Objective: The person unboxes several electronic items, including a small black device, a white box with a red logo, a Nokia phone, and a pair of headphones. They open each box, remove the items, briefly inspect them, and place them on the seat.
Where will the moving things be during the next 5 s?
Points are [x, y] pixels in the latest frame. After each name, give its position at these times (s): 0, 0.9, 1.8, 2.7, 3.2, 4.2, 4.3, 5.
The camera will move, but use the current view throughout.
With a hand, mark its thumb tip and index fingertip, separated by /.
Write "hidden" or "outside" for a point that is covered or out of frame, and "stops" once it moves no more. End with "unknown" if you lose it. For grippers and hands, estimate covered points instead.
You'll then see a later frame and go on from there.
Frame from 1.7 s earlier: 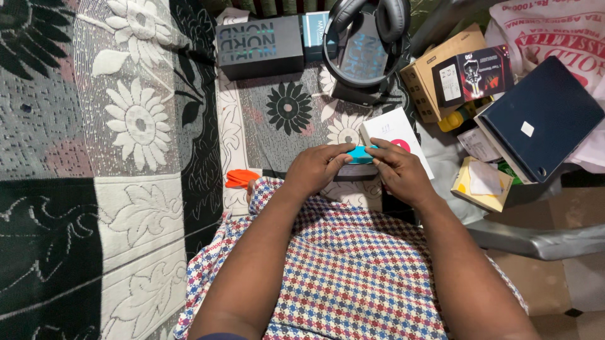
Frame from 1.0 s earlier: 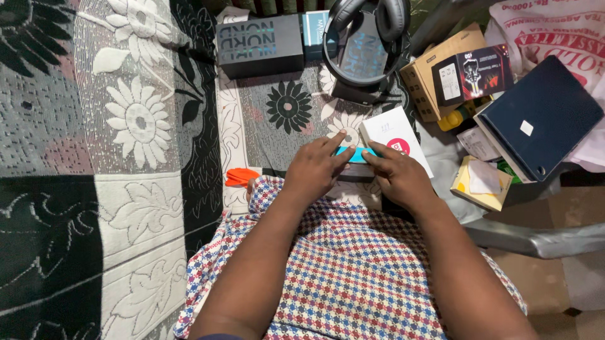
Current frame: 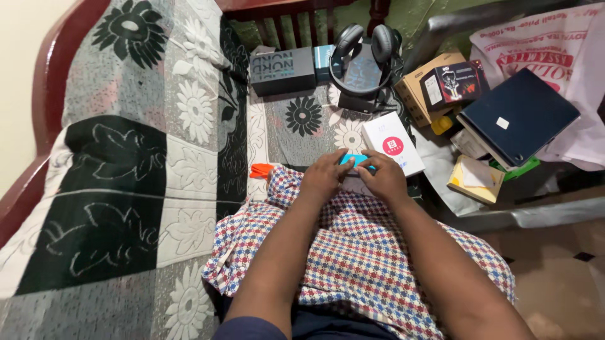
small black and teal box: [354, 165] [347, 158] [439, 152] [467, 177] [471, 178] [459, 173] stops
white box with red logo: [392, 144] [392, 144] [392, 144] [392, 144] [392, 144] [360, 143] [356, 143] [351, 143]
left hand: [344, 182]/[354, 162] [339, 168]/[344, 146] [353, 162]/[344, 137] [354, 167]/[347, 143] [361, 173]/[360, 154] [356, 151]/[346, 144] [350, 144]/[345, 146] [323, 129]/[345, 134]
right hand: [358, 170]/[361, 166] [350, 168]/[354, 145] [452, 159]/[440, 164] [463, 183]/[455, 181] [462, 180]/[460, 185] [368, 146]/[365, 148] [366, 144]/[361, 145] [352, 152]/[359, 129]

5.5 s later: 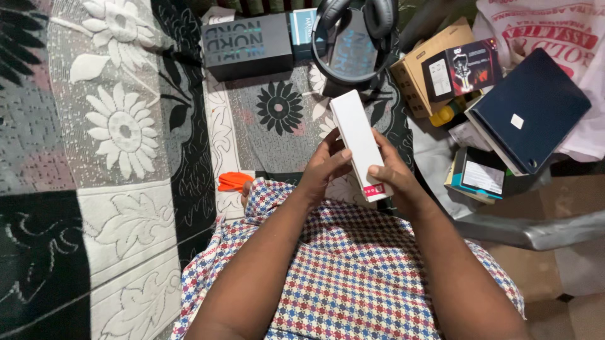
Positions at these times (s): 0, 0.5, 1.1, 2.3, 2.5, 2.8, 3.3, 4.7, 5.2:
white box with red logo: [360, 146] [358, 140] [561, 114] [541, 115] stops
grey Nord box lid: [248, 45] [248, 45] [248, 45] [248, 45] [248, 45] [255, 70] [335, 141] [349, 155] [353, 156]
Nord box base with white tray: [250, 68] [250, 68] [250, 68] [250, 68] [250, 68] [252, 89] [331, 151] [349, 161] [351, 161]
left hand: [347, 152]/[342, 131] [324, 140]/[348, 135] [347, 150]/[350, 149] [230, 124]/[248, 111] [222, 134]/[241, 117] [225, 148]/[245, 129] [323, 141]/[308, 145] [328, 144]/[327, 147] [331, 144]/[328, 144]
right hand: [373, 170]/[372, 133] [389, 157]/[374, 146] [584, 130]/[552, 127] [301, 143]/[293, 103] [267, 87]/[238, 36] [268, 101]/[251, 44] [329, 186]/[349, 130] [357, 153]/[352, 144] [363, 152]/[359, 138]

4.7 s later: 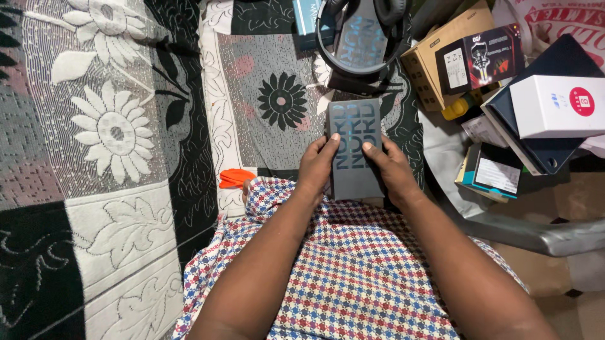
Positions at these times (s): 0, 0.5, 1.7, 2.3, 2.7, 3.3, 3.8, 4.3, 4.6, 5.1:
grey Nord box lid: [356, 148] [362, 149] [267, 102] [266, 108] stops
Nord box base with white tray: [356, 154] [360, 154] [355, 154] [348, 157] [343, 157] [334, 161] [354, 147] stops
grey smartphone: hidden hidden [354, 156] [354, 156] [354, 156] [359, 159] [373, 152] [327, 151] [346, 177] [356, 173]
left hand: [336, 137]/[334, 140] [340, 138]/[335, 136] [316, 129]/[305, 108] [340, 171]/[328, 164] [342, 171]/[325, 149] [345, 168]/[325, 143] [373, 181]/[358, 126] [289, 126]/[345, 120] [334, 142]/[380, 144] [326, 141]/[380, 150]
right hand: [366, 146]/[360, 136] [373, 146]/[368, 131] [370, 155]/[380, 128] [373, 157]/[375, 132] [365, 141]/[366, 119] [371, 135]/[382, 122] [383, 155]/[401, 134] [336, 202]/[342, 161] [321, 220]/[347, 140] [396, 128]/[425, 93]

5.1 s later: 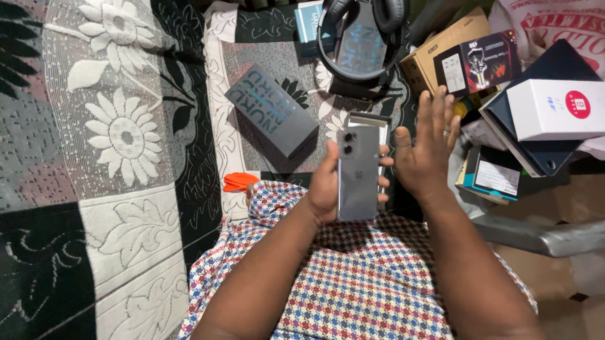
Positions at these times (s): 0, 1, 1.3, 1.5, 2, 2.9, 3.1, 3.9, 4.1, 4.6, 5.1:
grey smartphone: [357, 174] [315, 137] [327, 138] [331, 136] [338, 139] [339, 146] [336, 148] [242, 115] stops
left hand: [327, 141]/[382, 150] [304, 118]/[319, 120] [332, 131]/[328, 119] [333, 133]/[331, 123] [315, 126]/[338, 122] [312, 131]/[344, 133] [308, 132]/[347, 133] [219, 122]/[233, 100] stops
right hand: [398, 128]/[427, 93] [385, 141]/[403, 110] [377, 146]/[389, 117] [358, 157]/[368, 127] [350, 163]/[361, 129] [356, 160]/[360, 136] [362, 154]/[355, 137] [401, 136]/[387, 125] [396, 137]/[384, 127] [393, 138]/[383, 129] [391, 138]/[382, 129]

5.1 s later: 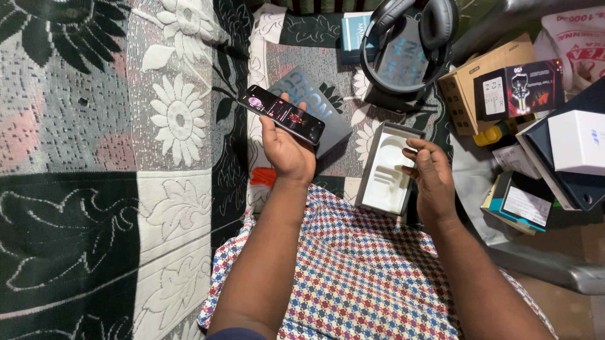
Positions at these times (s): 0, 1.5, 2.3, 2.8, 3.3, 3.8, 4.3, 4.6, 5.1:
grey smartphone: [282, 114] [311, 111] [358, 147] [377, 168] [360, 156] [370, 160] [374, 160] [361, 152] [357, 148]
left hand: [260, 117]/[276, 96] [287, 110]/[309, 104] [329, 123]/[381, 116] [355, 140]/[400, 151] [326, 129]/[381, 127] [337, 134]/[390, 135] [344, 131]/[395, 139] [329, 126]/[381, 123] [324, 126]/[372, 119]
right hand: [425, 152]/[414, 142] [424, 153]/[413, 143] [368, 208]/[381, 169] [376, 195]/[397, 140] [355, 223]/[356, 188] [372, 203]/[384, 168] [381, 190]/[381, 157] [355, 220]/[355, 189] [371, 205]/[378, 173]

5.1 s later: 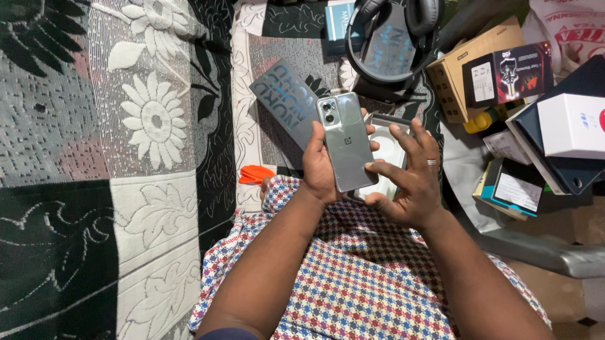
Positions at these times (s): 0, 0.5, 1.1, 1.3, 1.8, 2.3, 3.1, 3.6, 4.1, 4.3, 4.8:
Nord box base with white tray: [385, 157] [385, 157] [385, 157] [385, 157] [385, 157] [385, 157] [386, 160] [402, 156] [395, 160] [400, 157] [405, 151]
grey smartphone: [347, 142] [351, 143] [349, 144] [349, 143] [371, 163] [292, 131] [300, 124] [352, 155] [353, 157] [355, 154] [356, 147]
left hand: [312, 120]/[362, 111] [314, 122]/[369, 112] [310, 122]/[368, 110] [311, 121]/[372, 111] [347, 135]/[391, 142] [282, 113]/[288, 100] [299, 107]/[301, 113] [369, 159]/[346, 133] [366, 160]/[349, 134] [377, 159]/[359, 146] [373, 151]/[360, 135]
right hand: [363, 201]/[370, 167] [349, 224]/[355, 187] [348, 219]/[353, 189] [366, 207]/[375, 180] [371, 193]/[386, 141] [396, 169]/[405, 146] [380, 168]/[380, 160] [385, 158]/[385, 151] [388, 163]/[383, 158] [386, 160]/[383, 154] [387, 154]/[401, 133]

